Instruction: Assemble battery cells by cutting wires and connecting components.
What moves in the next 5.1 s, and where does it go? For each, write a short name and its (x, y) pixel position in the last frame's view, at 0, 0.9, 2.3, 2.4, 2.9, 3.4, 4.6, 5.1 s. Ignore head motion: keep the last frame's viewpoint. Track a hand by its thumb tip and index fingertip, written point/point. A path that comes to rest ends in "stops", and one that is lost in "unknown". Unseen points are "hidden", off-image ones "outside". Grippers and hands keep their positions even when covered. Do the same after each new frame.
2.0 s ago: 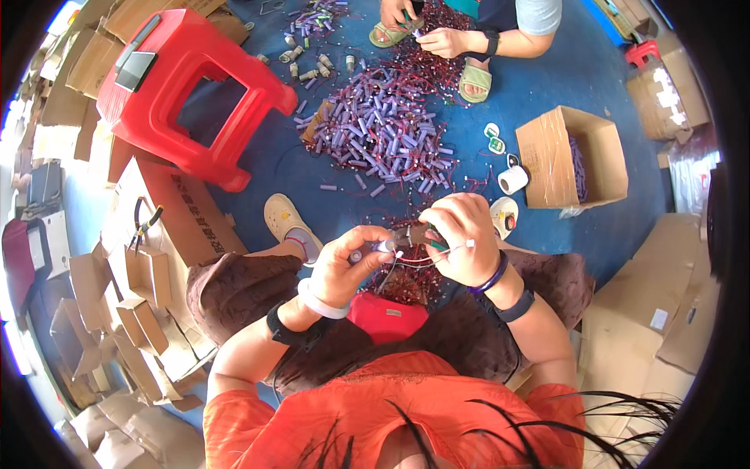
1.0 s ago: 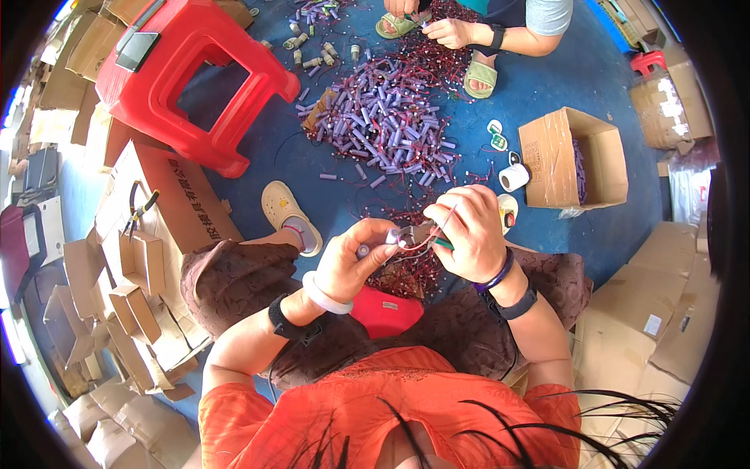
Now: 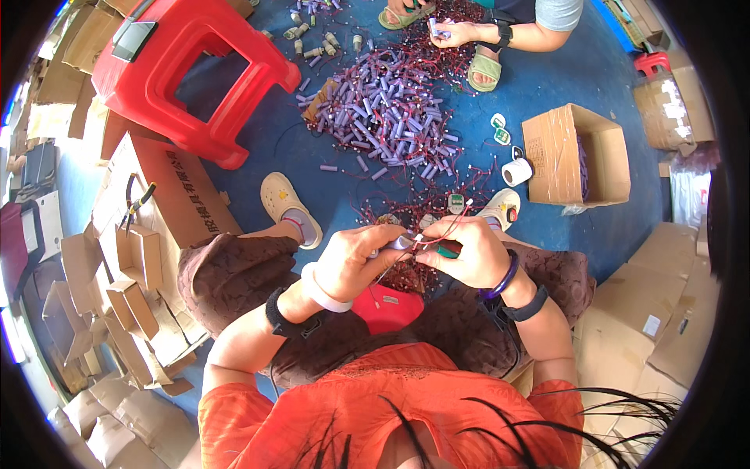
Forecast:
green-handled cutting pliers: (436, 247) (434, 222) (430, 234) (429, 234) (438, 238) hidden hidden (451, 176)
handful of purple battery cells: (394, 244) (399, 235) (393, 227) (395, 229) (394, 241) (341, 241) hidden hidden
left hand: (400, 258)/(401, 235) (401, 243)/(408, 223) (396, 235)/(403, 222) (397, 239)/(402, 225) (395, 249)/(404, 235) (341, 210)/(358, 226) (398, 233)/(409, 234) (408, 213)/(413, 195)
right hand: (422, 260)/(424, 241) (419, 239)/(416, 231) (432, 238)/(427, 217) (432, 239)/(425, 218) (427, 258)/(422, 261) (459, 252)/(457, 243) (410, 193)/(409, 186) (431, 188)/(431, 174)

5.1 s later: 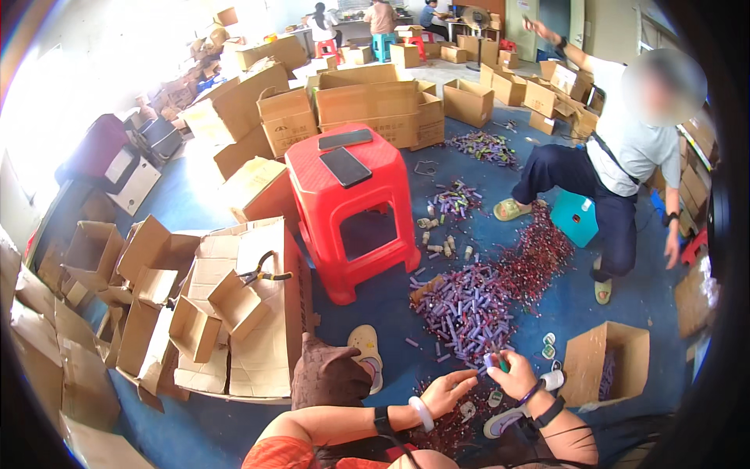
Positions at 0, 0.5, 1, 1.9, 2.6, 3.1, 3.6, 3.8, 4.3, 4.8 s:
green-handled cutting pliers: (503, 363) (474, 389) (478, 389) (491, 386) (500, 381) (452, 407) (451, 410) (470, 389) (477, 384) (479, 388)
handful of purple battery cells: hidden (455, 374) (455, 375) (455, 386) (455, 403) (436, 370) (440, 359) (439, 354) (446, 371) (445, 377)
left hand: (471, 379)/(475, 370) (460, 375)/(464, 375) (462, 378)/(468, 372) (465, 387)/(474, 381) (467, 393)/(472, 400) (446, 351)/(451, 355) (444, 351)/(452, 348) (447, 355)/(451, 349) (451, 372)/(457, 361) (454, 383)/(460, 369)
right hand: (487, 369)/(489, 360) (464, 393)/(472, 377) (467, 392)/(473, 380) (472, 394)/(473, 388) (487, 386)/(489, 383) (442, 420)/(446, 407) (458, 406)/(441, 404) (462, 402)/(458, 390) (476, 392)/(486, 369) (480, 394)/(488, 374)

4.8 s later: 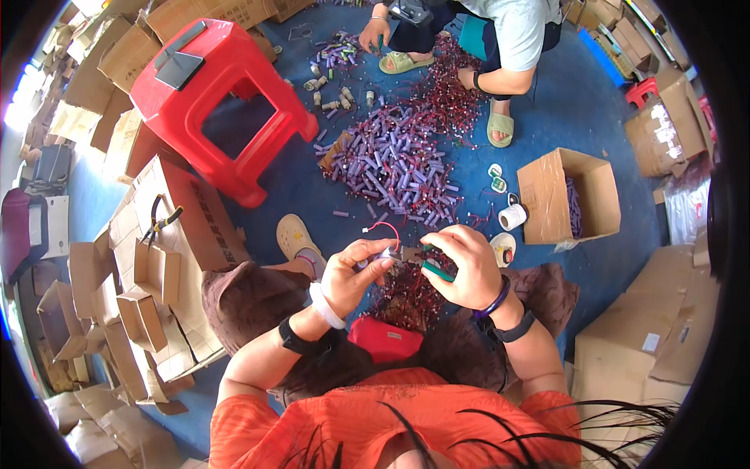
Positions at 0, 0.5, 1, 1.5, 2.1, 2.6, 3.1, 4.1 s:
green-handled cutting pliers: (424, 261) (431, 267) (442, 305) (463, 306) (480, 263) (444, 272) (436, 277) (451, 265)
handful of purple battery cells: (377, 257) (386, 265) hidden hidden (401, 239) (395, 276) (393, 280) (395, 283)
purple battery cell with wires: hidden (382, 217) (382, 217) (382, 217) (413, 239) (412, 271) (409, 273) (411, 278)
left hand: (391, 262)/(394, 242) (397, 274)/(403, 257) (356, 239)/(356, 247) (373, 222)/(369, 219) (411, 239)/(410, 235) (408, 283)/(408, 270) (408, 284)/(409, 270) (407, 292)/(412, 278)
right hand: (430, 269)/(430, 241) (430, 292)/(425, 286) (453, 316)/(456, 300) (481, 305)/(481, 297) (492, 277)/(498, 249) (460, 280)/(462, 250) (449, 286)/(446, 255) (452, 288)/(437, 286)

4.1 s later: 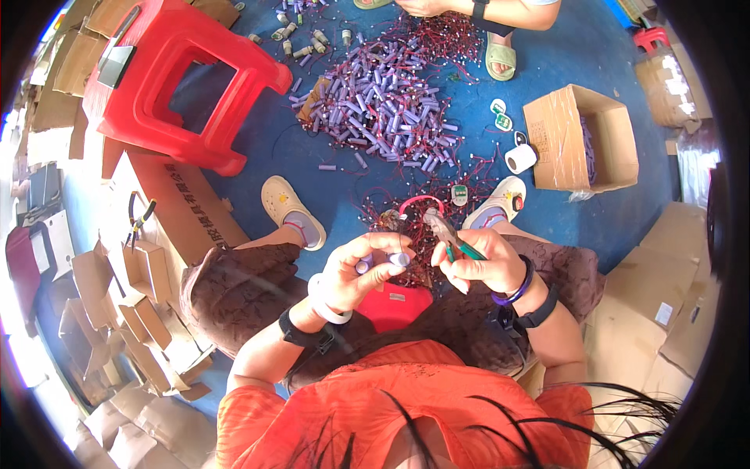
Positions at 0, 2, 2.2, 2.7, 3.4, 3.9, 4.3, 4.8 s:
green-handled cutting pliers: (450, 237) (430, 248) (429, 252) (440, 264) (461, 273) (455, 267) (454, 265) (455, 255)
handful of purple battery cells: (382, 261) (382, 251) (385, 257) (388, 260) (364, 262) (369, 244) (373, 231) (377, 216)
purple battery cell with wires: (327, 168) (327, 168) (327, 168) (327, 168) (327, 168) (327, 168) (317, 167) (395, 209)
left hand: (398, 271)/(402, 254) (396, 252)/(395, 243) (403, 259)/(401, 247) (402, 267)/(402, 254) (371, 239)/(371, 252) (326, 184)/(317, 185) (326, 172)/(322, 182) (382, 219)/(381, 221)
right hand: (451, 268)/(433, 261) (444, 261)/(441, 234) (443, 260)/(439, 234) (438, 277)/(434, 267) (466, 280)/(473, 255) (468, 281)/(474, 247) (467, 281)/(471, 240) (467, 269)/(471, 233)

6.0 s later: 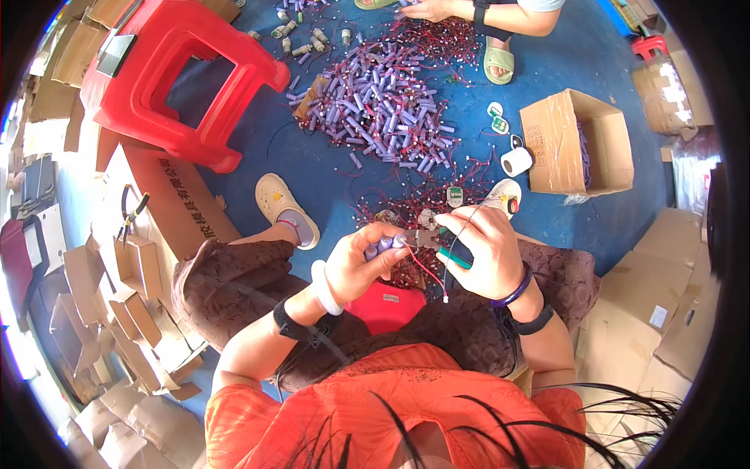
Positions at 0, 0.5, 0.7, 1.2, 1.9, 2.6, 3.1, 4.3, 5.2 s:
green-handled cutting pliers: (435, 243) (424, 245) (423, 244) (445, 238) (421, 246) (436, 250) (430, 239) (421, 261) (430, 247)
handful of purple battery cells: (384, 245) (379, 239) (379, 240) (377, 249) (373, 241) (368, 233) (371, 240) (369, 237) (379, 249)
left hand: (403, 253)/(403, 241) (397, 245)/(387, 230) (396, 245)/(385, 231) (400, 256)/(396, 245) (395, 249)/(389, 233) (392, 240)/(384, 227) (395, 248)/(394, 230) (390, 236)/(387, 221) (400, 255)/(397, 240)
right hand: (447, 253)/(444, 219) (427, 259)/(433, 230) (428, 257)/(433, 231) (446, 259)/(428, 260) (436, 258)/(436, 229) (431, 269)/(430, 251) (443, 246)/(439, 215) (429, 269)/(428, 248) (445, 250)/(436, 219)

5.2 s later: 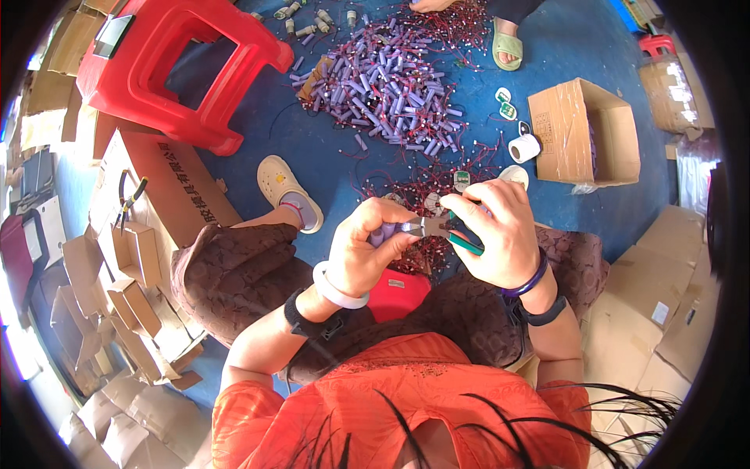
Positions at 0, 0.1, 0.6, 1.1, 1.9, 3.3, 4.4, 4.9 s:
green-handled cutting pliers: (443, 230) (442, 230) (446, 225) (441, 228) (456, 202) hidden hidden hidden
handful of purple battery cells: (389, 232) (387, 231) (384, 225) (384, 235) (400, 246) (397, 239) (391, 222) (388, 220)
left hand: (411, 238)/(408, 223) (410, 239)/(408, 224) (399, 218)/(407, 210) (393, 222)/(406, 216) (410, 225)/(422, 226) (422, 247)/(429, 222) (411, 233)/(414, 207) (409, 227)/(413, 203)
right hand: (458, 234)/(451, 201) (457, 234)/(450, 202) (442, 238)/(447, 218) (446, 240)/(445, 210) (434, 220)/(439, 209) (520, 203)/(511, 208) (506, 202)/(508, 201) (506, 201)/(507, 204)

